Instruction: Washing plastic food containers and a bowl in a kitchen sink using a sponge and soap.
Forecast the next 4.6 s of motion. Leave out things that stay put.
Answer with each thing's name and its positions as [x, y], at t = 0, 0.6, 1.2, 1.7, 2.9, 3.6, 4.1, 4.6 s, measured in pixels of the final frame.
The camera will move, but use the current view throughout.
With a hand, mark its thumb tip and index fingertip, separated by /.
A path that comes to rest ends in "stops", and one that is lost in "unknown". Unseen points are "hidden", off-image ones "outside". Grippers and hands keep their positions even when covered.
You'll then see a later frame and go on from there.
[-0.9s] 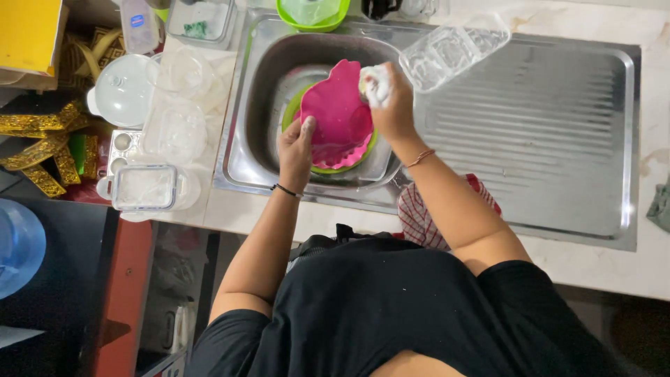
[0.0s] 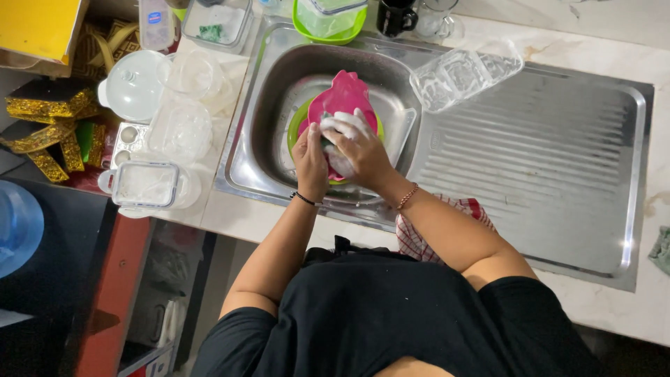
pink scalloped plastic bowl: [339, 113] [321, 111] [333, 113] [335, 119] [342, 134] [337, 127] [330, 129] [342, 134]
soapy sponge: [337, 131] [364, 120] [379, 97] [358, 117] [367, 110] [370, 112] [353, 134] [355, 122]
left hand: [316, 126]/[331, 129] [278, 120]/[289, 108] [287, 128]/[304, 128] [301, 129]/[316, 136] [316, 140]/[322, 158] [303, 138]/[320, 140] [292, 140]/[306, 131] [314, 141]/[323, 159]
right hand: [331, 149]/[325, 132] [356, 131]/[359, 103] [373, 96]/[372, 72] [345, 130]/[347, 101] [352, 113]/[352, 85] [354, 117]/[351, 93] [345, 148]/[341, 118] [345, 129]/[343, 104]

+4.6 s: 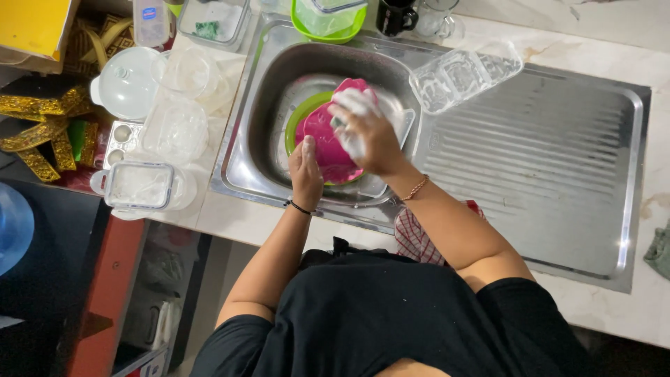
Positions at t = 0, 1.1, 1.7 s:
pink scalloped plastic bowl: [335, 131] [344, 129] [344, 144]
soapy sponge: [349, 118] [329, 140] [362, 107]
left hand: [306, 138]/[316, 157] [302, 139]/[329, 151] [320, 142]/[333, 145]
right hand: [338, 126]/[336, 100] [324, 151]/[317, 138] [348, 111]/[347, 97]

